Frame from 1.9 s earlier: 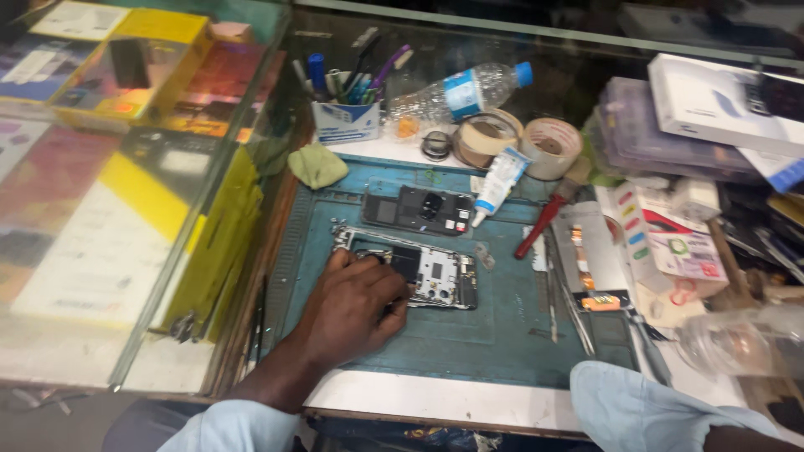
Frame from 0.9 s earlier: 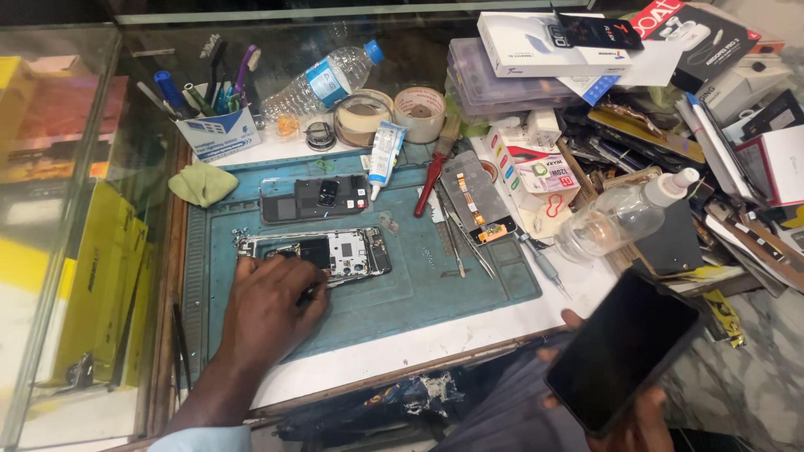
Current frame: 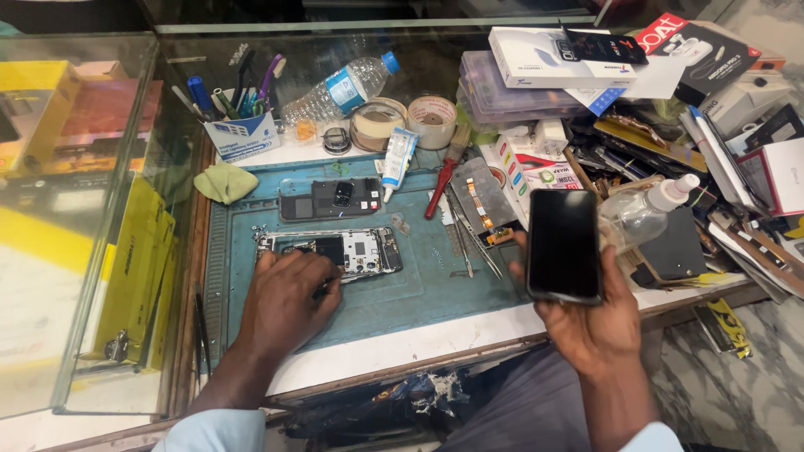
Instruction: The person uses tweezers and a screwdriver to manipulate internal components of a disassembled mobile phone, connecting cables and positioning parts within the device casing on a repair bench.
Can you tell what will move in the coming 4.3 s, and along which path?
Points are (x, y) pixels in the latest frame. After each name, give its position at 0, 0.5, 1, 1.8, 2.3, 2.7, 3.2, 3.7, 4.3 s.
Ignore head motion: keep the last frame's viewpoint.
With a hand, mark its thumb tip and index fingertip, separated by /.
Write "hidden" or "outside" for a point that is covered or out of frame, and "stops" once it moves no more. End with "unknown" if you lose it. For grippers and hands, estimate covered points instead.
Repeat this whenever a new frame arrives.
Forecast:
black smartphone: (563, 245) (555, 195) (551, 181) (551, 183) (566, 184) (560, 196) (557, 194) (546, 195) (546, 195)
silver phone mid-frame: (328, 254) (328, 256) (325, 256) (321, 256) (317, 258) (314, 259) (315, 259) (310, 267) (312, 267)
left hand: (334, 284)/(332, 278) (334, 287)/(331, 282) (332, 286)/(330, 280) (329, 287)/(326, 280) (324, 292)/(320, 284) (323, 291)/(320, 284) (323, 290)/(319, 284) (320, 297)/(317, 288) (320, 298)/(316, 289)
right hand: (618, 240)/(551, 215) (570, 209)/(553, 177) (570, 202)/(549, 212) (557, 201)/(548, 210) (603, 205)/(563, 194) (588, 215)/(544, 202) (575, 221)/(547, 211) (559, 247)/(541, 237) (403, 280)/(398, 268)

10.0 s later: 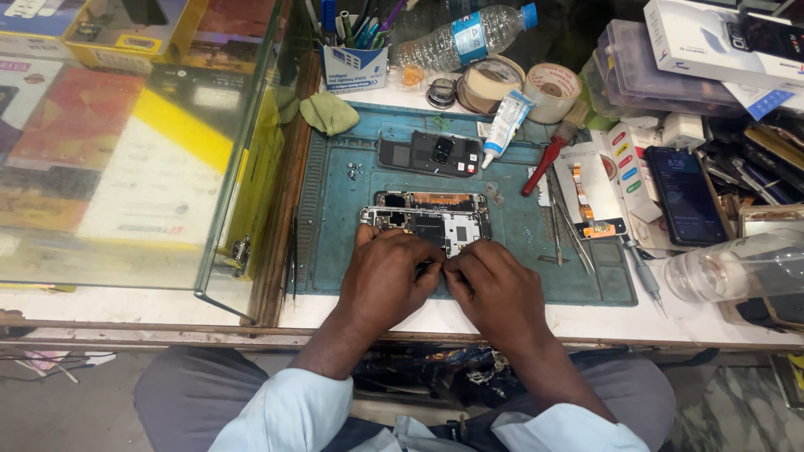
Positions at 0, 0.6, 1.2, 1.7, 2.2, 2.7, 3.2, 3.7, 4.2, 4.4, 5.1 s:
silver phone mid-frame: (421, 234) (420, 233) (420, 232) (421, 232) (424, 231) (423, 229) (425, 227) (424, 233) (423, 236) (422, 239) (448, 220)
thin metal pry tool: (555, 226) (555, 226) (555, 226) (555, 226) (555, 226) (555, 226) (555, 226) (555, 226) (557, 208) (556, 208) (590, 220)
left hand: (435, 267)/(437, 262) (435, 267)/(437, 261) (436, 265)/(436, 262) (437, 266)/(437, 260) (436, 266)/(438, 258) (443, 263)/(445, 258) (443, 263)/(449, 252) (446, 265)/(445, 256) (444, 266)/(444, 259) (442, 267)/(443, 259) (440, 229)/(440, 221)
right hand: (449, 274)/(454, 268) (450, 271)/(456, 269) (455, 270)/(462, 260) (454, 269)/(461, 260) (453, 266)/(462, 260) (453, 264)/(462, 257) (455, 262)/(464, 255) (462, 263)/(466, 253) (555, 219)/(566, 222) (552, 215)/(566, 217) (592, 247)/(593, 220)

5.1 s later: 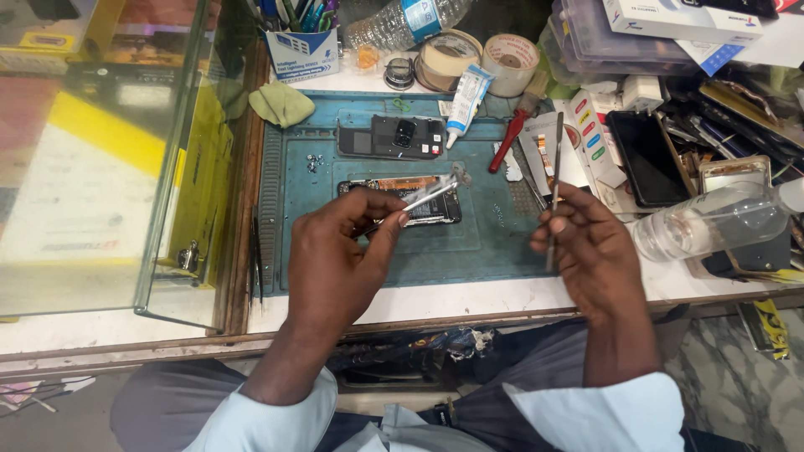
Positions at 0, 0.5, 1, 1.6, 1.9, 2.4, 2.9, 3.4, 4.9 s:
silver phone mid-frame: (408, 207) (440, 234) (436, 253) (424, 249) (424, 252) (426, 271) (421, 270) (415, 265) (414, 272)
thin metal pry tool: (554, 195) (449, 262) (451, 270) (442, 275) hidden hidden hidden hidden (501, 304)
left hand: (400, 217)/(400, 209) (415, 241)/(417, 229) (407, 247)/(414, 235) (428, 280)/(430, 269) (432, 292)/(433, 289) (436, 317)/(427, 319) (435, 312)/(424, 313) (431, 307)/(425, 300) (437, 307)/(441, 292)
right hand: (558, 221)/(557, 195) (474, 274)/(454, 265) (462, 275)/(456, 275) (449, 283)/(450, 278) (450, 294)/(451, 285) (459, 323)/(456, 304) (453, 321)/(451, 307) (467, 305)/(470, 290) (459, 297)/(456, 286)

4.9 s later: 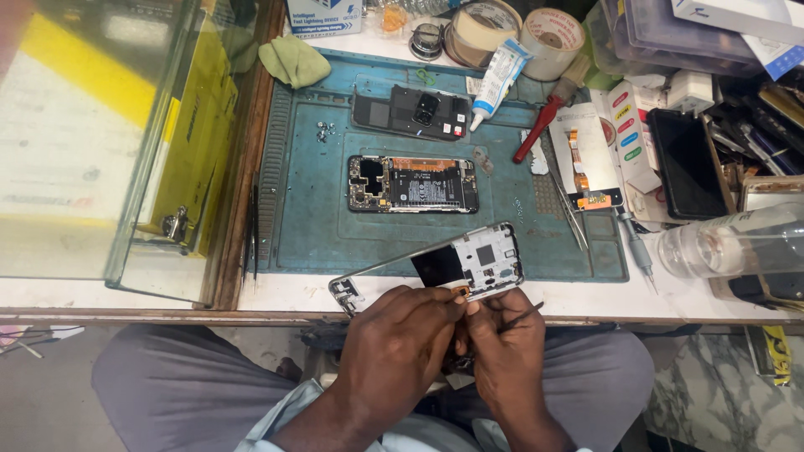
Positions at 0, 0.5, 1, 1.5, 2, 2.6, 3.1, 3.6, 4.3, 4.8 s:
silver phone mid-frame: (427, 274) (427, 265) (418, 267) (422, 270) (424, 285) (409, 292) (377, 281) (401, 272) (439, 302) (417, 342)
thin metal pry tool: (518, 318) hidden hidden hidden hidden hidden (524, 269) (532, 251) stops
left hand: (451, 321)/(458, 305) (448, 312)/(448, 299) (435, 317)/(443, 301) (423, 326)/(429, 309) (422, 324)/(429, 333) (411, 315)/(419, 325) (390, 302)/(398, 314) (411, 300)/(418, 308) (429, 321)/(436, 324) (389, 374)/(392, 343)
right hand: (472, 304)/(470, 290) (477, 307)/(498, 286) (468, 307)/(469, 294) (464, 317)/(463, 303) (451, 331)/(454, 319) (460, 336)/(476, 324) (539, 296)/(515, 260) (525, 257)/(518, 226) (481, 317)/(483, 314) (476, 317)/(459, 300)

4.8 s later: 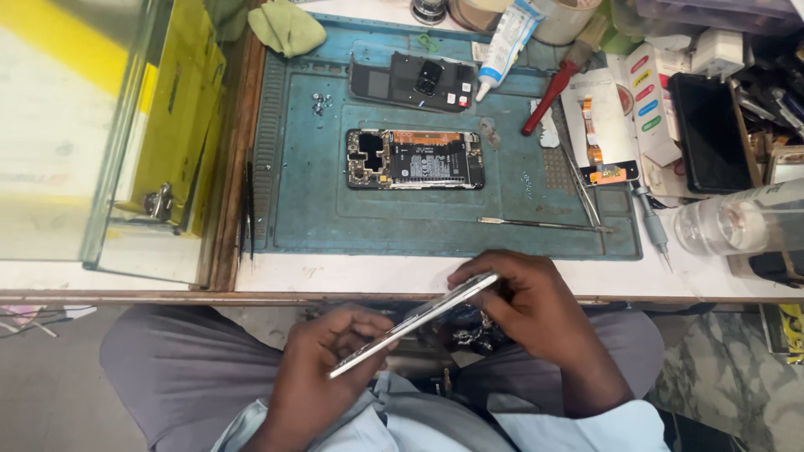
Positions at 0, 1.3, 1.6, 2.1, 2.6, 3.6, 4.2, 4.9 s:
silver phone mid-frame: (415, 323) (403, 300) (409, 298) (409, 307) (415, 299) (427, 307) (418, 358) (418, 362)
left hand: (387, 355)/(389, 324) (398, 348)/(407, 327) (399, 356)/(402, 325) (401, 337)/(376, 257) (429, 361)/(420, 326) (414, 317)/(421, 305) (410, 373)/(421, 364) (415, 388)/(418, 376)
right hand: (475, 297)/(458, 279) (448, 318)/(439, 303) (453, 316)/(445, 307) (454, 329)/(452, 316) (443, 337)/(437, 325) (434, 325)/(428, 312) (445, 374)/(434, 352) (444, 385)/(435, 366)

